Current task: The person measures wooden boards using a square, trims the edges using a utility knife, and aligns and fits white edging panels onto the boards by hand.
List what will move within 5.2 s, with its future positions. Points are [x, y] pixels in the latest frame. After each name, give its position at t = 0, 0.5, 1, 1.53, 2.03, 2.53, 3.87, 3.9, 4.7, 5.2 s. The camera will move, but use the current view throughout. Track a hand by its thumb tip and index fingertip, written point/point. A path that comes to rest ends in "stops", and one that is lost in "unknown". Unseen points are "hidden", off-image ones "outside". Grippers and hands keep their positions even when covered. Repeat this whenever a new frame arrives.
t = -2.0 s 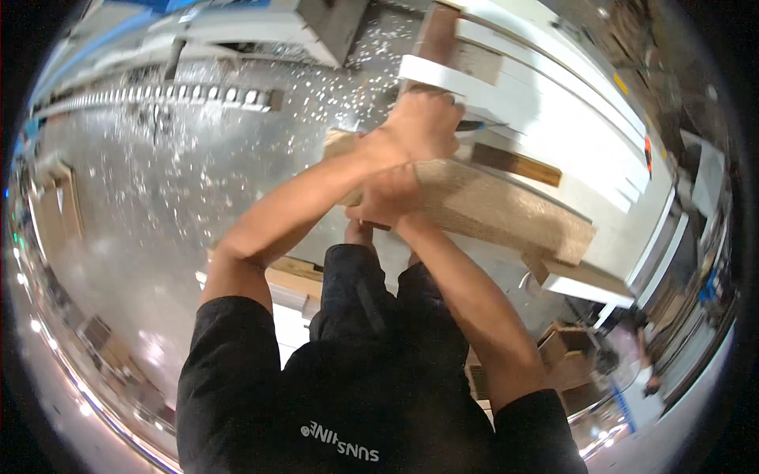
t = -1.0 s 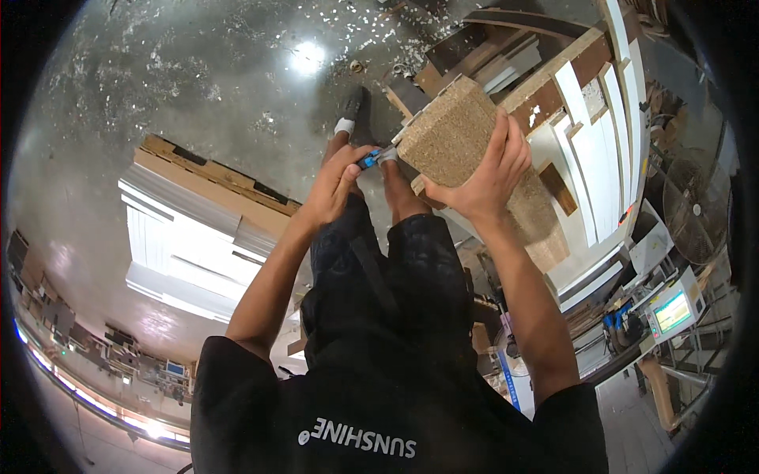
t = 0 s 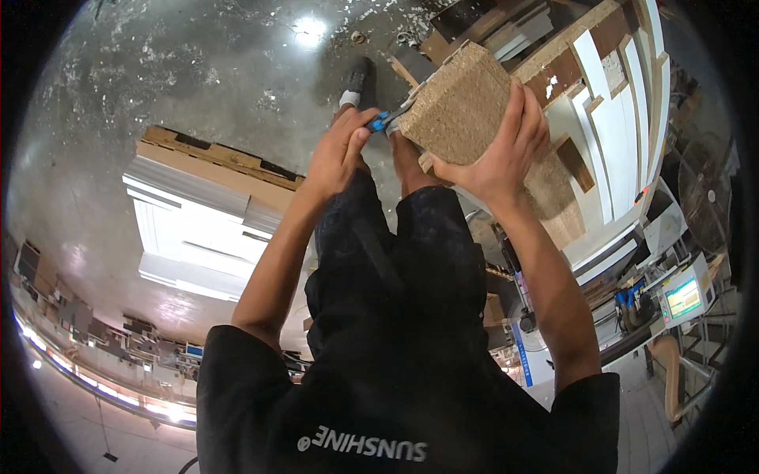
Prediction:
blue-handled scraper: [383, 120] [386, 113] [400, 101] [407, 91] [429, 62] [451, 29] [393, 115] [392, 114] [396, 105] [406, 96]
left hand: [369, 126]/[378, 112] [375, 119]/[384, 105] [389, 104]/[397, 91] [393, 97]/[399, 85] [419, 65]/[422, 54] [432, 34]/[439, 29] [381, 116]/[392, 104] [380, 116]/[393, 104] [389, 108]/[398, 94] [398, 99]/[406, 86]

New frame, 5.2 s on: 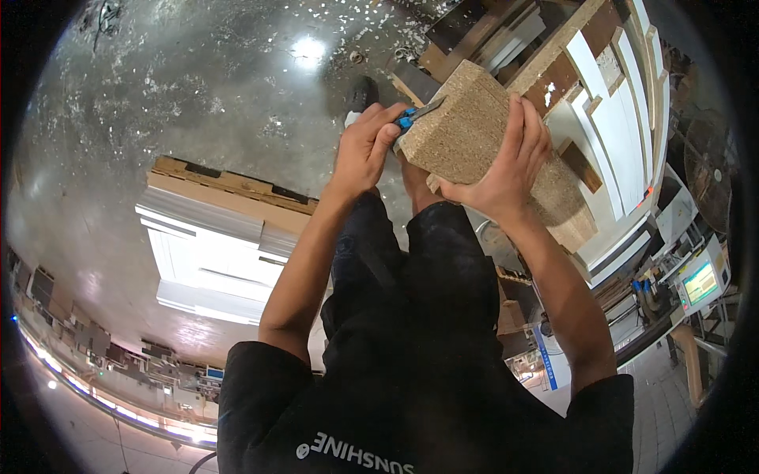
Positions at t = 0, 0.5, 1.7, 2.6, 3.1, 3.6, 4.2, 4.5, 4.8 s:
bundle of white-faced chipboard strips: [504, 160] [505, 162] [507, 162] [531, 180] [539, 193] [535, 183] [517, 181] [527, 191] [518, 191]
blue-handled scraper: [408, 117] [406, 121] [415, 106] outside [566, 110] [555, 123] stops
left hand: [399, 124]/[406, 108] [397, 130]/[403, 113] [408, 112]/[413, 97] [413, 12]/[413, 1] [543, 117]/[572, 82] [355, 147]/[466, 52] [356, 148]/[434, 48] [360, 160]/[438, 77] [370, 189]/[451, 97]
right hand: [442, 168]/[512, 95] [441, 171]/[512, 97] [441, 169]/[512, 97] [427, 170]/[498, 91] [406, 156]/[466, 81] [416, 148]/[488, 83] [400, 168]/[467, 87] [402, 177]/[473, 91] [483, 235]/[483, 215]

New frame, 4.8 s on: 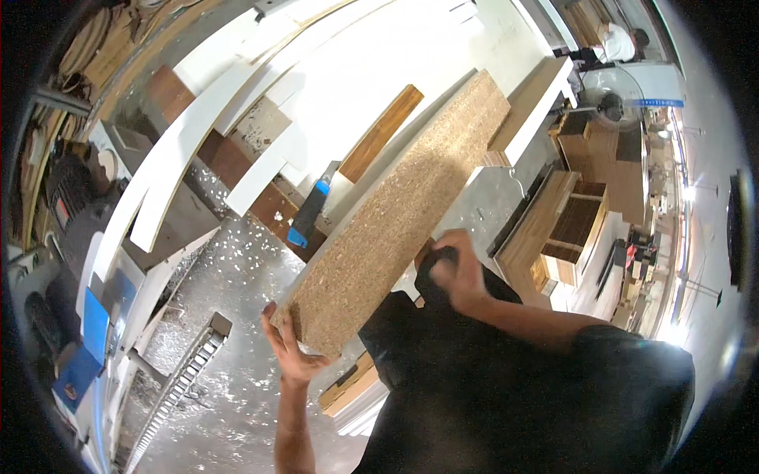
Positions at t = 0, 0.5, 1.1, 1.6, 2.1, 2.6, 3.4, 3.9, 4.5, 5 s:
bundle of white-faced chipboard strips: [391, 219] [414, 199] [430, 170] [433, 155] [469, 118] [454, 94] [458, 111] [475, 112] [491, 120] [492, 119]
left hand: [343, 349]/[285, 314] [363, 380]/[281, 343] [324, 370]/[279, 321] [310, 317]/[302, 284] [366, 245]/[361, 232] [390, 226]/[377, 218] [395, 228]/[377, 217] [404, 234]/[374, 215] [419, 240]/[378, 216] [433, 223]/[381, 206]
right hand: [419, 266]/[418, 240] [468, 188]/[420, 163] [456, 150]/[419, 143] [443, 138]/[418, 144] [500, 75]/[498, 55] [487, 69]/[461, 31] [477, 65]/[460, 51] [502, 74]/[488, 61] [512, 79]/[496, 76] [512, 77]/[503, 80]

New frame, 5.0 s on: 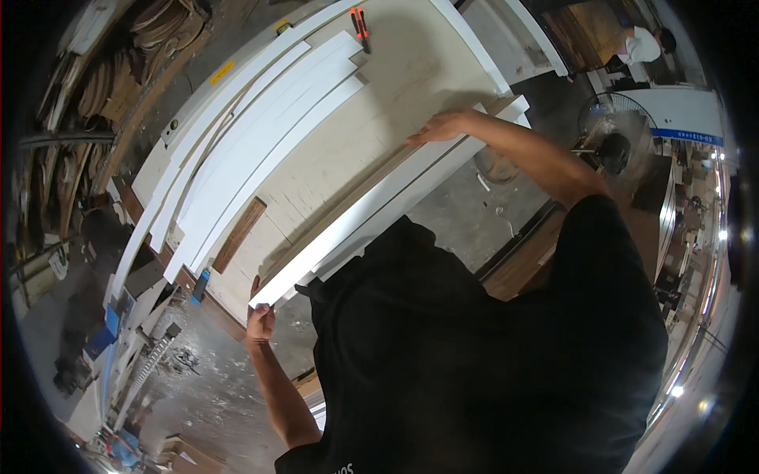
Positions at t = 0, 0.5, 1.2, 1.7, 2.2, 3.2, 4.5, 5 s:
bundle of white-faced chipboard strips: [362, 207] [369, 194] [394, 178] [403, 164] [412, 161] [413, 172] [394, 187] [372, 195]
second stack of white-faced chipboard strips: [415, 190] [415, 190] [433, 182] [429, 171] [426, 174] [428, 184] [416, 200] [399, 200]
left hand: [268, 308]/[260, 279] [253, 294]/[264, 280] [257, 281]/[270, 268] [271, 263]/[285, 253] [363, 122]/[362, 122] [342, 202]/[343, 199] [303, 243]/[319, 230] [254, 128]/[217, 114]
right hand: [407, 145]/[419, 140] [413, 137]/[425, 132] [514, 75]/[510, 84] [525, 78]/[503, 90] [490, 147]/[462, 131] [407, 212]/[378, 200] [374, 242]/[356, 223] [410, 226]/[382, 232]

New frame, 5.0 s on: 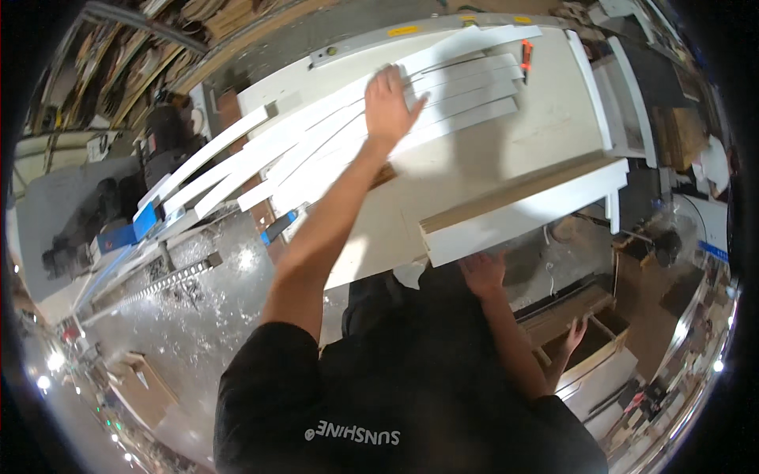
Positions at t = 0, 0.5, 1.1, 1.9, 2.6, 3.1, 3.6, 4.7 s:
white laminated strip: [356, 124] [362, 103] [335, 116] [377, 169] [382, 216] [391, 210] stops
white laminated strip: hidden hidden hidden hidden [316, 138] [316, 138] [317, 126] [370, 106]
left hand: [420, 99]/[389, 67] [353, 114]/[336, 104] [309, 159]/[300, 139] [309, 229]/[291, 211] [294, 174]/[277, 153] [289, 155]/[284, 136] [287, 150]/[281, 130] [337, 145]/[325, 121]
right hand: [502, 247]/[472, 244] [501, 258]/[483, 254] [517, 269]/[514, 266] [419, 162]/[401, 136] [416, 198]/[412, 192] [420, 259]/[424, 237] [423, 276]/[425, 261] [395, 238]/[394, 224]

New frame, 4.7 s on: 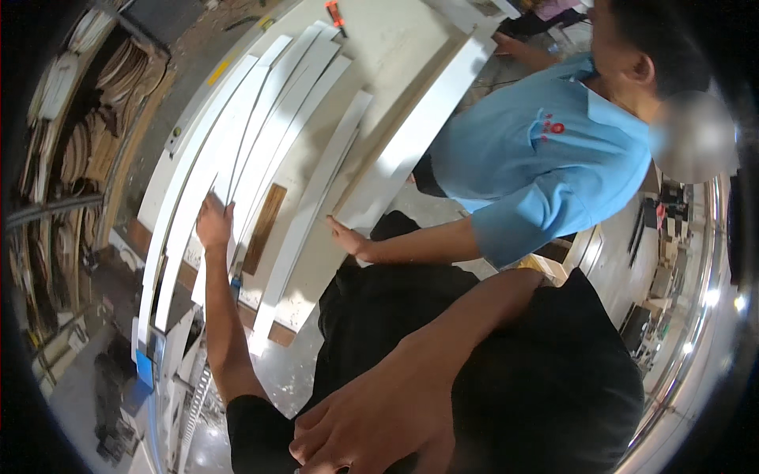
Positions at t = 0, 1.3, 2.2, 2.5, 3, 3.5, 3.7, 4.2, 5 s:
white laminated strip: [231, 160] [258, 222] [299, 241] [300, 242] [301, 237] [303, 244] [314, 250] stops
white laminated strip: [285, 148] [285, 148] [285, 148] [285, 148] [285, 148] [285, 148] [285, 148] [284, 165] [283, 185]
white laminated strip: [273, 136] [273, 136] [273, 136] [273, 136] [273, 136] [273, 136] [273, 136] [257, 180] [251, 199]
left hand: [231, 210]/[209, 198] [258, 257]/[238, 248] [294, 279]/[273, 270] [293, 289]/[274, 279] [250, 214]/[219, 204] [241, 213]/[223, 204] [237, 230]/[220, 222] [237, 245]/[218, 237] [243, 235]/[225, 226]
right hand: [324, 243]/[317, 232] [318, 279]/[303, 262] [308, 208]/[298, 208] [309, 208]/[303, 207] [310, 216]/[298, 215] [314, 226]/[299, 219] [284, 195]/[265, 177] [291, 169]/[276, 166] [300, 158]/[283, 151]

